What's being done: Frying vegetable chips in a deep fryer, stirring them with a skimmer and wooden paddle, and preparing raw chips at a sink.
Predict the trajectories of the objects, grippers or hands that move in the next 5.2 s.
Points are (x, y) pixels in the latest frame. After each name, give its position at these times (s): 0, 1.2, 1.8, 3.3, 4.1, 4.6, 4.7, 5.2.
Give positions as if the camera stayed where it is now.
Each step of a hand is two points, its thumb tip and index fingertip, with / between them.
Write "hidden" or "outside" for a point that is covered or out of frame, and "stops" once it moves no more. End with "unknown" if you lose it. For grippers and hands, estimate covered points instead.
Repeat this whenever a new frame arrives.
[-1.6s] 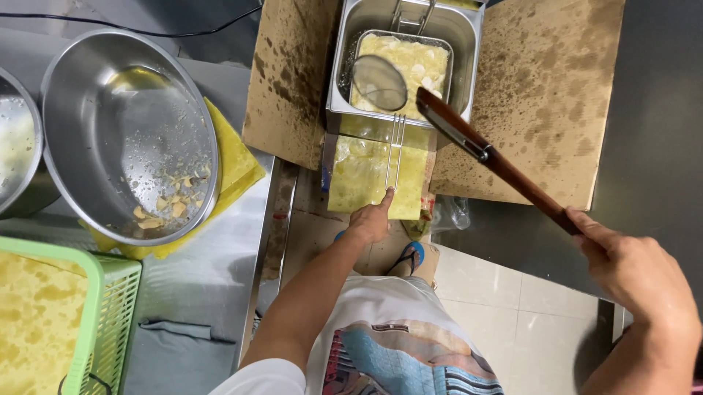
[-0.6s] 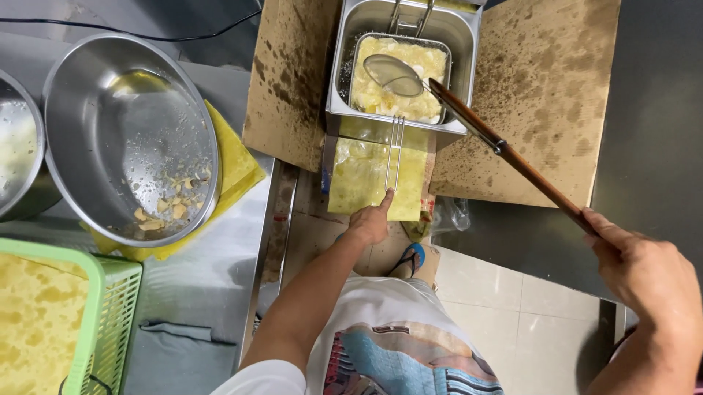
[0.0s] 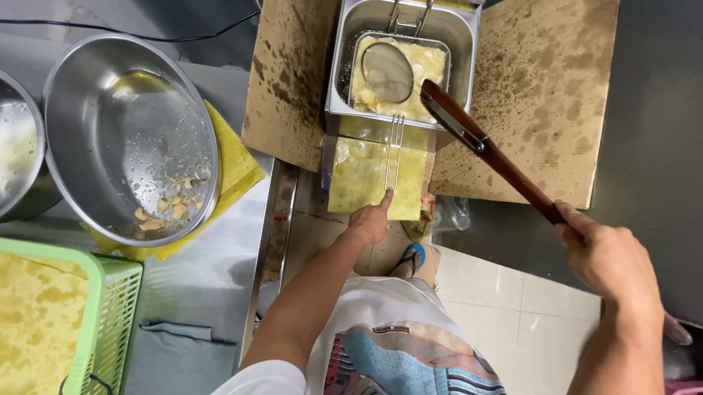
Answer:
mesh skimmer with long wooden handle: (484, 148) (490, 153) (483, 150) (514, 144) (508, 134) (485, 138) (483, 138) (503, 138)
right hand: (565, 229)/(562, 203) (568, 239)/(568, 213) (555, 234)/(554, 208) (574, 237)/(577, 209) (564, 231)/(563, 205) (539, 227)/(538, 204) (537, 228)/(536, 204) (558, 237)/(555, 209)

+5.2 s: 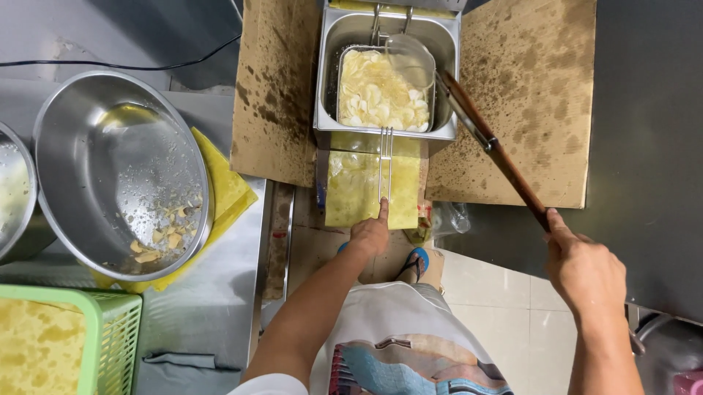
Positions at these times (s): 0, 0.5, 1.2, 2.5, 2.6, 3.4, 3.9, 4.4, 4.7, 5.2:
mesh skimmer with long wooden handle: (491, 144) (496, 147) (501, 143) (501, 158) (508, 164) (507, 175) (494, 160) (479, 161) (498, 147) (486, 165)
right hand: (554, 240)/(549, 211) (567, 247)/(568, 218) (566, 247)/(566, 217) (568, 263)/(570, 233) (584, 269)/(585, 239) (595, 279)/(595, 248) (563, 256)/(556, 228) (549, 252)/(543, 225) (565, 250)/(559, 222) (560, 259)/(556, 232)

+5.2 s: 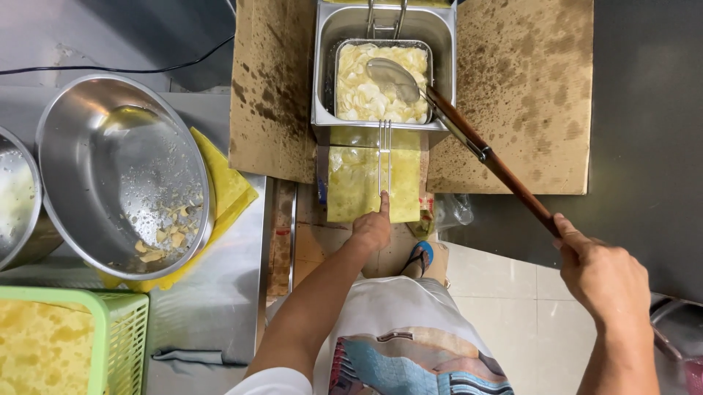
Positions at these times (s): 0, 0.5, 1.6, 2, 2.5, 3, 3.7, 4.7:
mesh skimmer with long wooden handle: (485, 154) (481, 156) (489, 177) (477, 185) (504, 177) (499, 143) (486, 150) (483, 151)
right hand: (563, 245)/(558, 218) (558, 245)/(552, 218) (525, 272)/(533, 253) (510, 277)/(519, 270) (573, 277)/(563, 236) (572, 226)/(553, 189) (555, 230)/(539, 194) (542, 239)/(534, 203)

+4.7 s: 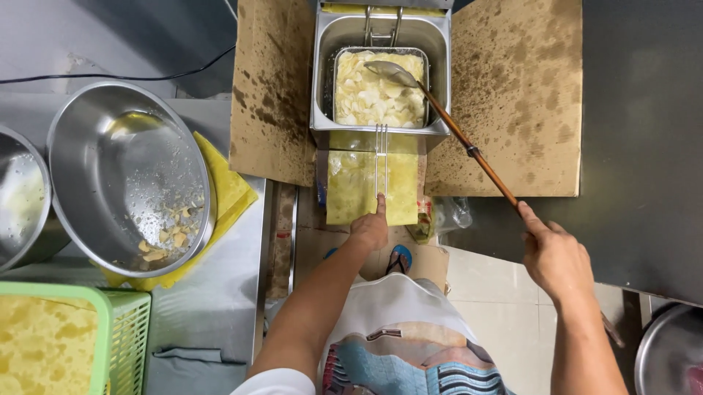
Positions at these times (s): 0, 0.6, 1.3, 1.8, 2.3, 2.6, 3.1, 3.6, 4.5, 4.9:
mesh skimmer with long wooden handle: (473, 151) (488, 151) (492, 159) (471, 157) (461, 158) (474, 149) (459, 155) (465, 150) (467, 150) (465, 159)
right hand: (531, 237)/(523, 202) (552, 246)/(543, 208) (565, 254)/(554, 216) (536, 241)/(522, 206) (526, 237)/(512, 203) (540, 242)/(530, 205) (524, 236)/(510, 201) (527, 237)/(515, 201) (524, 241)/(515, 203) (528, 247)/(519, 211)

